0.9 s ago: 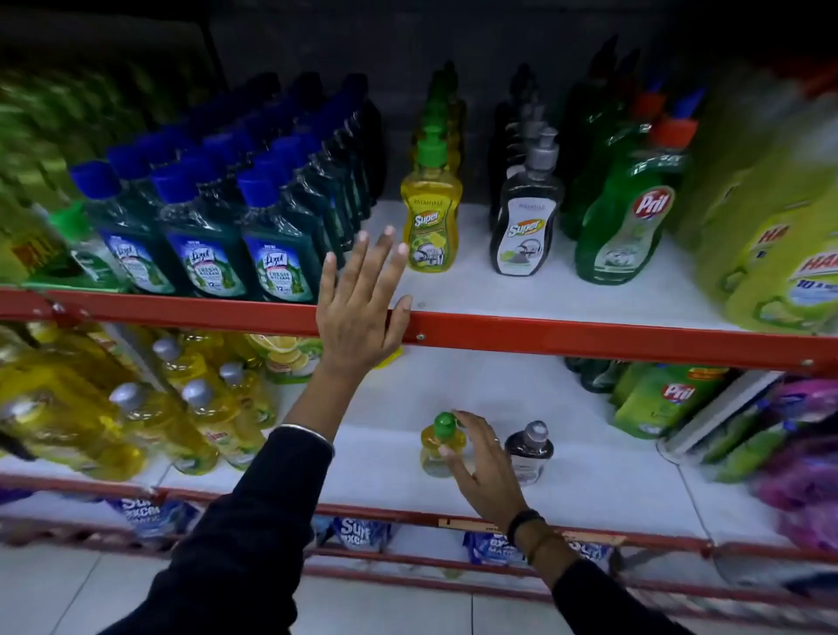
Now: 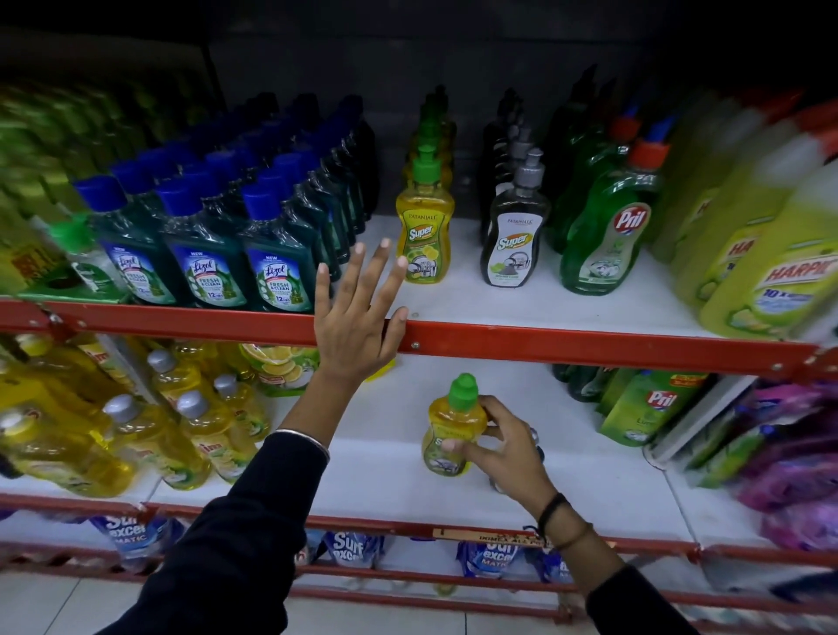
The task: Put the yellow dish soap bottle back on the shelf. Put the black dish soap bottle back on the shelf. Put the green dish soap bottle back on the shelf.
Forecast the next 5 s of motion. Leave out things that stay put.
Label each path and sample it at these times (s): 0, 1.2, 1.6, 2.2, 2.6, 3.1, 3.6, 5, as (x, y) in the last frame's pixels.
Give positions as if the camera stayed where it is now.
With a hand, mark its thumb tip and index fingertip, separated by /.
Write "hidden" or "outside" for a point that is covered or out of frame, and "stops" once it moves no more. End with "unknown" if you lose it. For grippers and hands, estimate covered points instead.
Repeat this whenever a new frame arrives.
yellow dish soap bottle with green cap: (453, 428) (420, 253) stops
black dish soap bottle with grey cap: (519, 460) (519, 460) (519, 460) (517, 464) (540, 418) (561, 241) (524, 261) (524, 259)
left hand: (401, 296)/(395, 246) (394, 292)/(382, 242) (394, 293)/(383, 243) (393, 293)/(382, 243) (392, 293)/(383, 242) (392, 291)/(384, 240) (392, 293)/(384, 242) (522, 274)/(506, 214)
right hand: (444, 442)/(454, 407) (403, 258)/(421, 231) (527, 352)/(537, 332) (512, 480)/(515, 440) (530, 430)/(543, 386) (546, 237)/(574, 200) (512, 261)/(533, 220) outside

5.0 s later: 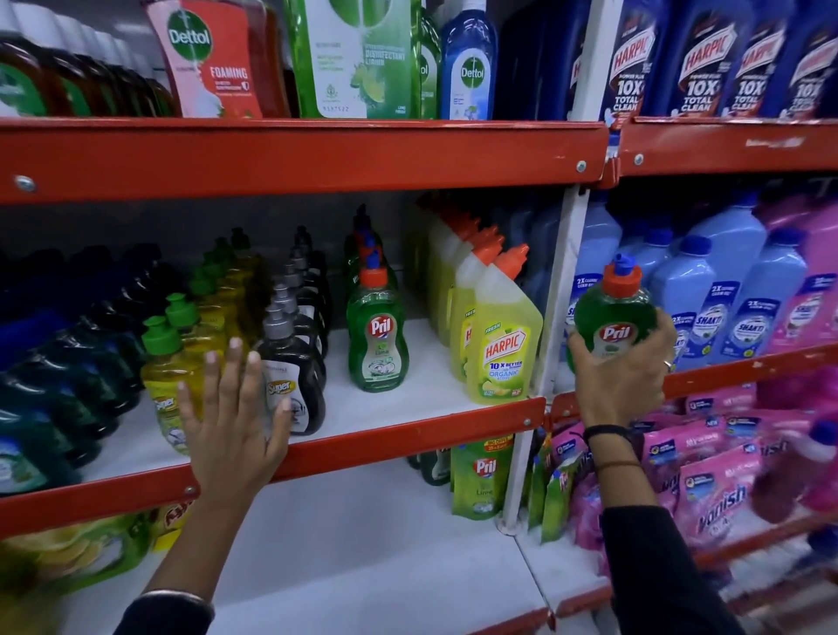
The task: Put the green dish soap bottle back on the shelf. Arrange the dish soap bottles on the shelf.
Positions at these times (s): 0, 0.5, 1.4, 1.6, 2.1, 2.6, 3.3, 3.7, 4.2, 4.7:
green Pril dish soap bottle: (613, 327) (422, 340) (374, 359) (374, 359) (382, 360) stops
left hand: (282, 394)/(245, 346) (282, 395)/(249, 346) (331, 395)/(326, 349) (341, 374)/(331, 337) (339, 372)/(345, 333) (227, 377)/(240, 336) (196, 388)/(254, 344) (57, 422)/(113, 368) (0, 416)/(122, 359) outside/(115, 358)
right hand: (572, 328)/(658, 312) (388, 345)/(473, 313) (425, 335)/(418, 335) (440, 343)/(410, 336) (449, 340)/(412, 343) (317, 385)/(322, 357) (334, 362)/(313, 351) (244, 424)/(240, 389) (205, 376)/(202, 366) (205, 374)/(205, 366)

